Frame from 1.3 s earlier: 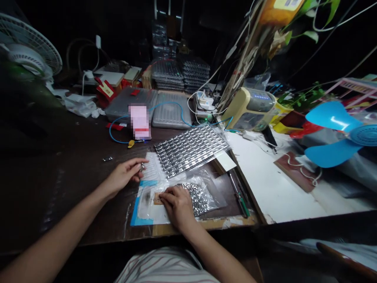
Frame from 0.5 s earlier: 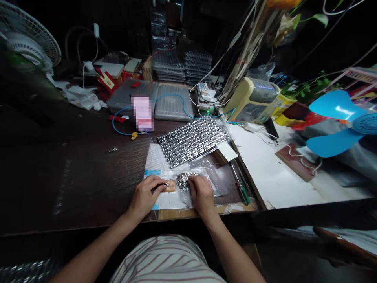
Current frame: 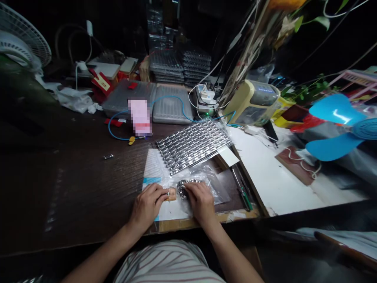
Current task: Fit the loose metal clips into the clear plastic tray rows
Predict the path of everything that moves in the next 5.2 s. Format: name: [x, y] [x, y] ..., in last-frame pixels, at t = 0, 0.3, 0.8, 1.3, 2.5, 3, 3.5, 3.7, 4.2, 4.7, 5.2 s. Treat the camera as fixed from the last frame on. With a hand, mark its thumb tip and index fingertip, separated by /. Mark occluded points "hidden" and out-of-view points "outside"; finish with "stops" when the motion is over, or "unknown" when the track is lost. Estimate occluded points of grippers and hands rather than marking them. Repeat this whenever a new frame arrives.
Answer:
small metal clip: [167, 193] [157, 187] [157, 184] hidden [111, 154] [109, 156] stops
small metal clip: hidden hidden hidden hidden hidden [157, 140] [159, 172] [160, 189] [166, 194] [160, 190] [163, 190]
left hand: [167, 194]/[170, 192] [159, 186]/[163, 186] [160, 183]/[163, 183] [175, 193]/[178, 192] [120, 150]/[121, 152] [160, 139]/[160, 140] [151, 165]/[157, 164] [161, 190]/[164, 186] [167, 194]/[171, 192] [162, 188]/[165, 188] [163, 189]/[165, 188]
right hand: [187, 188]/[183, 186] [166, 193]/[165, 192] [186, 195]/[182, 187] [192, 189]/[188, 187] [166, 193]/[166, 193] [188, 193]/[183, 184] [189, 190]/[187, 189] [192, 189]/[187, 187] [192, 190]/[188, 186] [168, 192]/[167, 191] [186, 203]/[186, 187]

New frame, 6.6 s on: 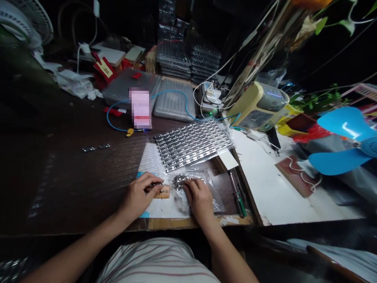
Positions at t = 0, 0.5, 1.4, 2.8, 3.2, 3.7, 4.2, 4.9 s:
small metal clip: [157, 184] [134, 165] [108, 143] [99, 146] stops
small metal clip: hidden hidden hidden [159, 189] [159, 191] [153, 185] [158, 183] [139, 161]
left hand: [161, 184]/[164, 183] [168, 191]/[171, 189] [119, 141]/[119, 142] [159, 190]/[163, 188] [161, 192]/[164, 191] [154, 184]/[157, 183] [162, 184]/[165, 183] [168, 191]/[170, 192]
right hand: [185, 185]/[184, 182] [191, 185]/[187, 184] [160, 190]/[158, 190] [187, 188]/[184, 187] [188, 189]/[183, 185] [158, 190]/[158, 189] [183, 188]/[181, 186] [190, 187]/[183, 182]

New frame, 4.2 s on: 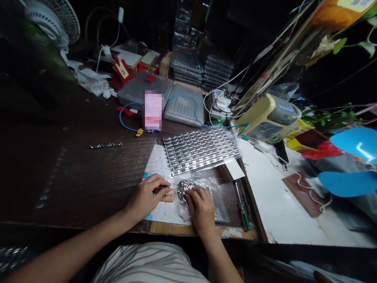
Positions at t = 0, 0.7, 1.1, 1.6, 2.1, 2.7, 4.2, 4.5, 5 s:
small metal clip: [164, 186] [148, 162] [139, 149] [127, 144] [117, 145] stops
small metal clip: hidden hidden hidden hidden [167, 137] [155, 159] [163, 193] [156, 187] [170, 196]
green-handled screwdriver: [243, 211] [243, 211] [243, 211] [243, 211] [243, 211] [243, 211] [243, 211] [242, 201] [197, 222]
left hand: [168, 188]/[171, 187] [173, 196]/[175, 196] [149, 150]/[151, 149] [136, 145]/[137, 145] [169, 136]/[169, 137] [155, 155]/[160, 156] [164, 194]/[167, 193] [160, 191]/[158, 184] [173, 197]/[175, 192]
right hand: [188, 194]/[186, 191] [196, 193]/[189, 188] [169, 195]/[170, 196] [167, 193]/[164, 189] [188, 196]/[187, 196] [192, 195]/[187, 190] [179, 194]/[177, 191] [234, 199]/[232, 193] [206, 233]/[197, 222]

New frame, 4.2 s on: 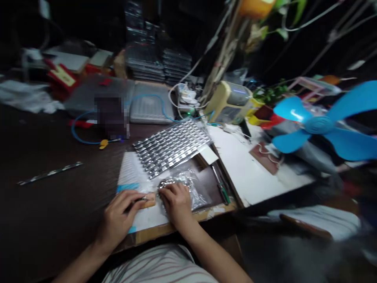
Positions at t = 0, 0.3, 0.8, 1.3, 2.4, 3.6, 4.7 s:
small metal clip: [141, 199] [133, 194] [148, 199] [146, 202] [149, 206] [148, 205] [138, 199]
green-handled screwdriver: [222, 188] [220, 181] [179, 214] [174, 219] [171, 216] [169, 212] [221, 181]
left hand: [143, 199]/[146, 197] [138, 197]/[137, 191] [149, 199]/[153, 193] [149, 204]/[153, 198] [150, 207]/[154, 200] [149, 207]/[154, 201] [138, 202]/[141, 196]
right hand: [161, 194]/[158, 191] [212, 182]/[210, 176] [187, 221]/[178, 214] [178, 218]/[167, 219] [168, 216]/[170, 224] [167, 210]/[166, 211] [222, 181]/[220, 172]

